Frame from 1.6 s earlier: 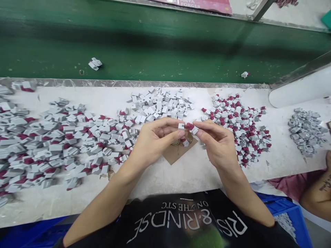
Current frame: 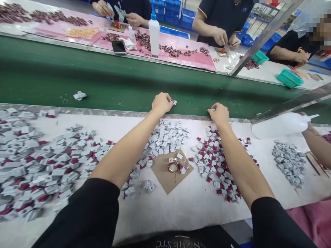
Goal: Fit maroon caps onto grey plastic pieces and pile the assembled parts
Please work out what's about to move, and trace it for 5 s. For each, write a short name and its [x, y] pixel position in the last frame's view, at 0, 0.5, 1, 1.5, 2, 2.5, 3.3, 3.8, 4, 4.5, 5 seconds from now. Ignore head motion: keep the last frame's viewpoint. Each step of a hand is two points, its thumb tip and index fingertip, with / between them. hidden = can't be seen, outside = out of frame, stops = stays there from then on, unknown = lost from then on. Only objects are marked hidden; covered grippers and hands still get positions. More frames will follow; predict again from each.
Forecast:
grey plastic piece: [171, 101] [95, 96] stops
grey piece with maroon cap: [174, 102] [100, 96] stops
grey piece with maroon cap: [213, 109] [205, 128] [205, 153] [195, 164] [182, 173] [181, 172] [191, 164] [191, 162] [189, 144] [176, 107] [174, 106]
grey plastic piece: hidden hidden hidden [187, 157] [168, 157] [169, 158] [185, 159] [187, 159] [184, 143] [172, 107] [171, 106]
grey piece with maroon cap: hidden [249, 118] [249, 118] [249, 118] [249, 118] [249, 118] [249, 118] [249, 118] [249, 118] [223, 117] [203, 116]
left hand: [174, 106]/[172, 103] [172, 116]/[175, 111] [182, 133]/[182, 132] [194, 158]/[192, 155] [173, 159]/[172, 153] [176, 160]/[172, 155] [190, 161]/[189, 157] [192, 162]/[191, 160] [187, 145]/[186, 145] [175, 111]/[173, 108] [172, 111]/[171, 105]
right hand: [209, 111]/[209, 110] [202, 128]/[205, 124] [203, 149]/[200, 147] [194, 162]/[193, 160] [186, 173]/[181, 171] [188, 173]/[182, 171] [196, 161]/[194, 157] [193, 161]/[189, 158] [201, 143]/[198, 138] [208, 110]/[208, 108] [201, 117]/[204, 115]

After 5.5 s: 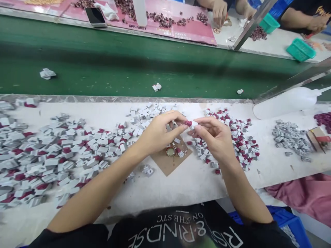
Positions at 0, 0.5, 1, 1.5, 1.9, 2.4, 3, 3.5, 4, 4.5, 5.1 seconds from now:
grey piece with maroon cap: [191, 124] [183, 152] [182, 153] [180, 155] [184, 156] [179, 157] [175, 156] [177, 155] [191, 141] [189, 139] [188, 140]
grey plastic piece: hidden [163, 136] [161, 139] [156, 145] [158, 153] [157, 152] [157, 155] [158, 155] [177, 139] [180, 138] [183, 138]
left hand: [187, 126]/[190, 128] [161, 144]/[171, 144] [162, 140]/[162, 136] [159, 148]/[158, 144] [163, 154]/[162, 149] [163, 154]/[160, 150] [155, 157]/[162, 154] [157, 157]/[162, 155] [184, 142]/[180, 136] [189, 144]/[186, 137] [189, 142]/[188, 139]
right hand: [194, 125]/[194, 124] [188, 153]/[186, 149] [186, 154]/[184, 151] [185, 157]/[183, 154] [189, 156]/[188, 153] [184, 158]/[182, 156] [182, 157]/[179, 158] [184, 155]/[183, 156] [195, 139]/[197, 138] [193, 139]/[195, 139] [187, 141]/[192, 139]

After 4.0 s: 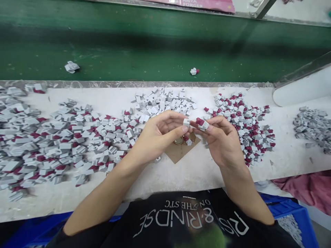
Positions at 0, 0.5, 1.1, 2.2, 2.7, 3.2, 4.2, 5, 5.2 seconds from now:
grey piece with maroon cap: [203, 124] [200, 123] [198, 124] [179, 69] [174, 67] [169, 58] [169, 58] [87, 63] [73, 64]
grey plastic piece: [186, 123] [190, 122] [192, 122] [175, 68] [171, 68] [165, 60] [165, 60] [156, 73] [154, 76]
grey piece with maroon cap: [194, 71] [194, 71] [194, 71] [194, 71] [194, 71] [194, 71] [194, 71] [171, 78] [164, 80]
grey plastic piece: hidden hidden hidden [184, 129] [195, 117] [213, 110] [161, 114] [105, 135] [110, 136]
left hand: [193, 127]/[189, 121] [198, 129]/[195, 122] [198, 128]/[197, 124] [180, 76]/[174, 71] [175, 71]/[169, 66] [217, 120]/[215, 115] [169, 116]/[169, 114] [108, 131]/[119, 126] [112, 132]/[124, 126]
right hand: [205, 124]/[207, 124] [203, 125]/[204, 125] [196, 127]/[201, 125] [185, 131]/[184, 130] [196, 119]/[198, 121] [213, 110]/[213, 120] [179, 94]/[178, 98] [73, 75]/[73, 66] [69, 73]/[80, 73]

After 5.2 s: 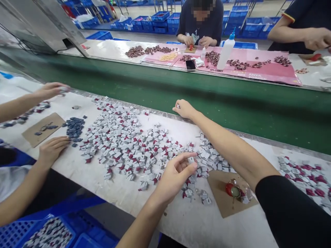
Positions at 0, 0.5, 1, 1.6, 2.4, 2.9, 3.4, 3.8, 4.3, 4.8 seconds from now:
grey piece with maroon cap: [178, 106] [253, 144] outside [229, 105] [226, 115] stops
grey plastic piece: [240, 130] [233, 133] hidden hidden [223, 117] stops
grey piece with maroon cap: [246, 137] [246, 143] [314, 188] hidden hidden hidden hidden hidden hidden hidden
grey plastic piece: [191, 161] [222, 169] [243, 179] [229, 168] [232, 173] [261, 189] [264, 196] [279, 198] [242, 196] [229, 203]
grey piece with maroon cap: hidden outside outside outside [328, 140] [307, 139] [321, 189] [329, 214] [258, 200] [250, 195]
left hand: [199, 160]/[198, 155] [222, 166]/[231, 166] [245, 176]/[249, 176] [230, 163]/[231, 164] [231, 169]/[236, 170] [267, 191]/[270, 183] [276, 199]/[271, 192] [303, 210]/[284, 194] [247, 199]/[247, 192] [231, 204]/[233, 198]
right hand: [169, 107]/[174, 108] [236, 128]/[229, 128] [278, 173]/[282, 172] [213, 100]/[216, 97] [306, 138]/[307, 134] [292, 136]/[294, 134] [310, 183]/[301, 177] [311, 209]/[313, 199] [271, 211]/[268, 210] [264, 228]/[268, 223]

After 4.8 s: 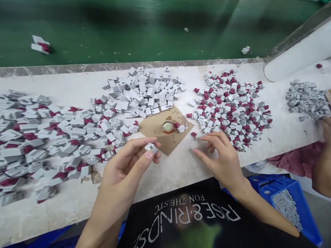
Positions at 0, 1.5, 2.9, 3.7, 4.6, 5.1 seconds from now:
grey plastic piece: [151, 149] [134, 143] [155, 146] [102, 32] [38, 2] outside
grey piece with maroon cap: [182, 128] [173, 128] [177, 139] [114, 40] [54, 6] outside
grey piece with maroon cap: [246, 50] [246, 50] [246, 50] [246, 50] [158, 42] [194, 96]
left hand: [153, 148]/[155, 140] [160, 136]/[161, 132] [182, 140]/[180, 135] [123, 59]/[119, 57] [118, 57]/[113, 46] [151, 75]/[151, 72]
right hand: [197, 147]/[198, 142] [181, 132]/[178, 135] [183, 139]/[187, 139] [198, 89]/[196, 90] [159, 49]/[155, 45] [192, 99]/[196, 91]

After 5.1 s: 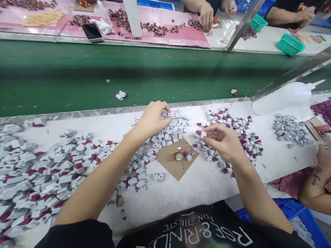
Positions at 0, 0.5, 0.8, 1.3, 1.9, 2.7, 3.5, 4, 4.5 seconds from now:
grey piece with maroon cap: [201, 134] [189, 162] [186, 163] [196, 154] [196, 146] [194, 150] [146, 96] [134, 96] [122, 96]
grey plastic piece: [170, 114] [173, 151] [167, 154] [176, 146] [185, 142] [188, 147] [142, 96] [131, 96] [119, 98]
grey piece with maroon cap: [234, 92] [234, 92] [234, 92] [234, 92] [234, 92] [234, 92] [234, 92] [181, 96] [191, 105]
left hand: [170, 118]/[170, 116] [180, 150]/[173, 148] [173, 154]/[172, 150] [183, 149]/[175, 143] [193, 144]/[186, 138] [195, 151]/[190, 145] [153, 96]/[142, 95] [140, 97]/[130, 96] [170, 118]/[172, 116]
right hand: [200, 139]/[203, 132] [193, 162]/[190, 159] [191, 162]/[189, 164] [195, 151]/[199, 148] [194, 144]/[197, 142] [191, 151]/[196, 149] [201, 125]/[200, 126] [181, 95]/[174, 93] [187, 110]/[188, 104]

